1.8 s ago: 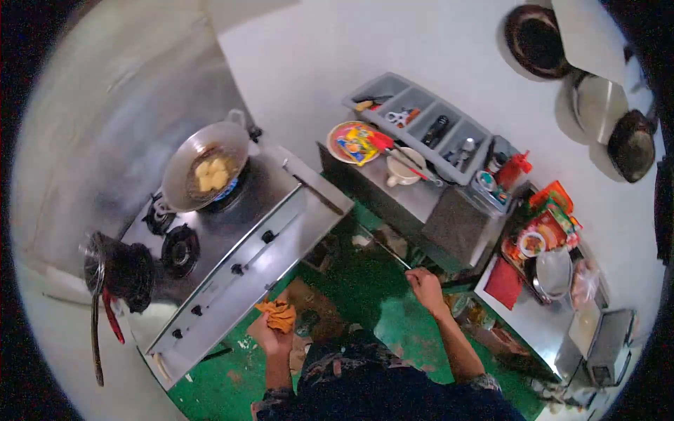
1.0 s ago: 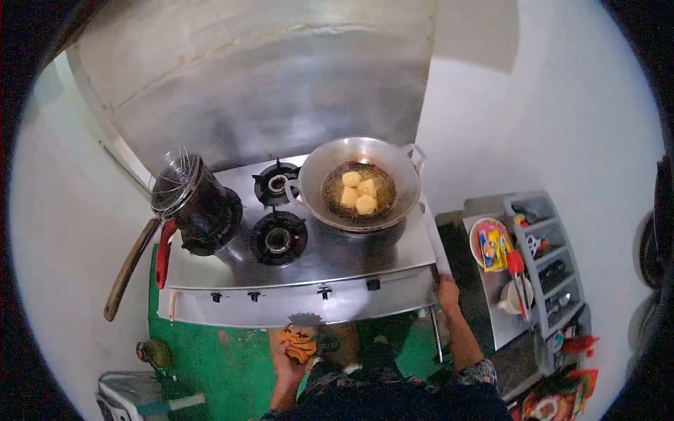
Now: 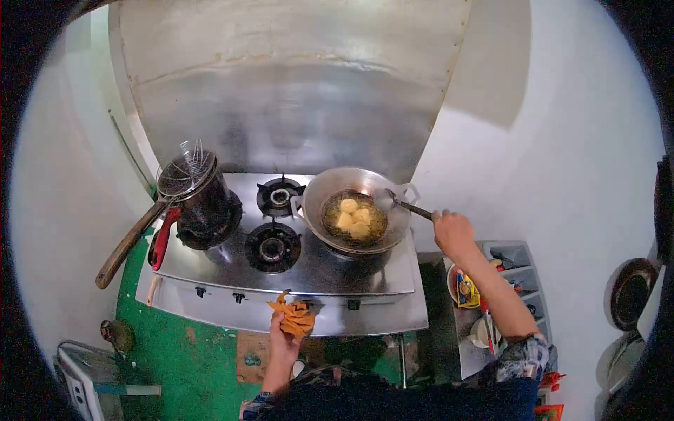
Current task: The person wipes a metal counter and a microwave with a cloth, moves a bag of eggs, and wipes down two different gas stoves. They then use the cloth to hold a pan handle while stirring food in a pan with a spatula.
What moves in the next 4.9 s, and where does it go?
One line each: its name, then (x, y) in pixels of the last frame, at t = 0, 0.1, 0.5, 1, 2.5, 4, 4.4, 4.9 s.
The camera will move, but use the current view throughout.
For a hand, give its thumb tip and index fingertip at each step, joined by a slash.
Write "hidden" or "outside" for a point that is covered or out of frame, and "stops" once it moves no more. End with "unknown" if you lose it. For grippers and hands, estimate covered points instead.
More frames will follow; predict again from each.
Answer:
metal spatula with dark handle: (406, 205) (402, 209) (389, 224) (391, 221) (381, 238) (389, 207) (394, 198) (398, 197)
golden fritter: (359, 229) (359, 229) (359, 229) (359, 229) (348, 238) (348, 232) stops
right hand: (440, 224)/(441, 218) (433, 222)/(434, 218) (422, 233)/(420, 229) (432, 244)/(431, 235) (428, 272)/(427, 255) (432, 238)/(425, 223) (431, 224)/(427, 213) (433, 216)/(434, 211)

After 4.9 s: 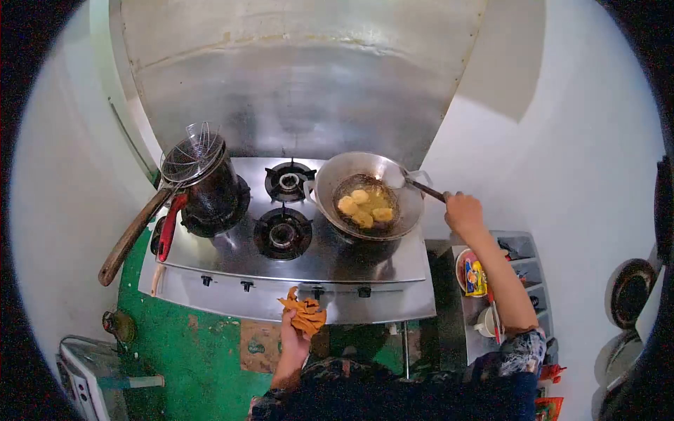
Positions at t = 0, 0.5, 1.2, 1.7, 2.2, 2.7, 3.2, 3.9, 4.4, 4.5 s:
orange cloth: (305, 315) (305, 313) (305, 313) (301, 314) (300, 314) (304, 315) (311, 317) (315, 321) (320, 322) (321, 321)
metal spatula with dark handle: (415, 184) (401, 205) (402, 186) (408, 192) (406, 203) (411, 209) (414, 209) (418, 208) (419, 209) (416, 216)
golden fritter: (383, 215) (368, 205) (375, 205) (375, 205) (381, 198) (385, 202) stops
left hand: (293, 309)/(299, 301) (293, 308)/(301, 300) (292, 306)/(302, 299) (289, 307)/(296, 300) (288, 307)/(296, 301) (291, 309)/(300, 301) (297, 310)/(307, 301) (304, 315)/(308, 303) stops
right hand: (450, 205)/(449, 199) (432, 202)/(433, 206) (443, 207)/(436, 194) (447, 211)/(442, 198) (446, 236)/(435, 216) (448, 255)/(441, 235) (447, 261)/(442, 241) (447, 262)/(447, 247) stops

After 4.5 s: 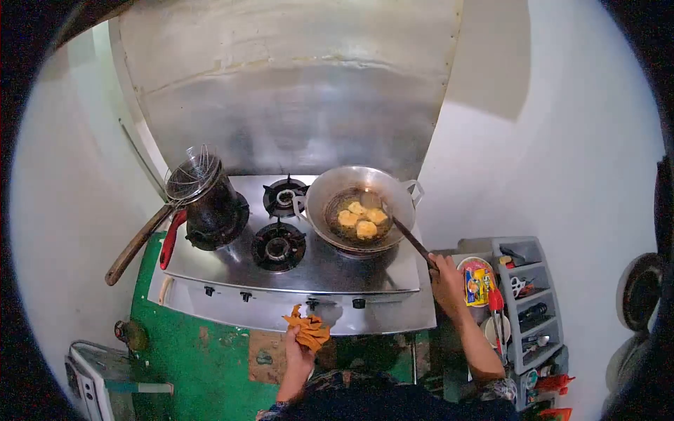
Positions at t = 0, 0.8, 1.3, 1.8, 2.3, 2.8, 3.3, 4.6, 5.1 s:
orange cloth: (310, 329) (316, 331) (321, 332) (317, 331) (321, 328) (314, 326) (314, 320) (363, 317) (383, 316)
metal spatula with dark handle: (400, 225) (404, 221) (398, 214) (405, 215) (403, 225) (399, 228) (406, 236) (414, 304) (414, 304)
left hand: (294, 324)/(300, 315) (302, 327)/(304, 316) (308, 328)/(316, 318) (303, 326)/(311, 316) (307, 322)/(315, 313) (301, 320)/(308, 313) (304, 313)/(312, 304) (354, 317)/(360, 314) (319, 344)/(329, 343)
right hand: (435, 269)/(434, 254) (436, 267)/(435, 252) (434, 235)/(426, 224) (444, 257)/(440, 244) (443, 265)/(437, 250) (435, 267)/(435, 250) (443, 276)/(436, 268) (394, 317)/(396, 308) (384, 325)/(385, 314)

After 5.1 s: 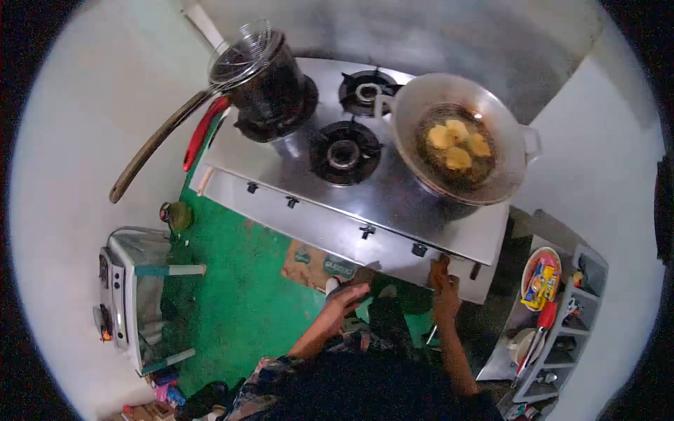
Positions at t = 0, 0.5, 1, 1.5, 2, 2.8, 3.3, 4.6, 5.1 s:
orange cloth: (439, 273) (304, 228) (216, 189) (218, 282) (260, 280) (157, 340) (136, 324) (109, 304) (106, 307)
left hand: (358, 287)/(369, 285) (230, 283)/(244, 279) (180, 287)/(189, 283) (208, 282)/(216, 277) (251, 282)/(257, 270) (154, 342)/(154, 335) (152, 363)/(153, 360) (99, 336)/(102, 331) (99, 331)/(101, 328)
right hand: (435, 283)/(442, 271) (302, 242)/(301, 226) (214, 192)/(215, 182) (216, 270)/(218, 267) (265, 285)/(273, 278) (149, 340)/(150, 333) (131, 319)/(132, 315) (112, 306)/(108, 306) (111, 310)/(106, 310)

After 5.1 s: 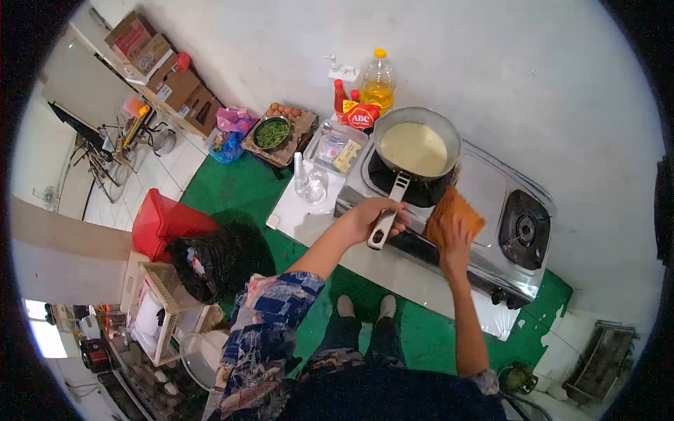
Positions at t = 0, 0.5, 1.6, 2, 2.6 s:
orange cloth: (455, 218) (476, 193) (478, 194) (522, 281) (401, 208)
left hand: (400, 201)/(406, 203) (412, 199)/(407, 204) (405, 188)/(407, 200) stops
right hand: (445, 236)/(447, 214) (458, 207)/(466, 188) (464, 208)/(475, 190) (513, 295)/(521, 278) (385, 228)/(384, 209)

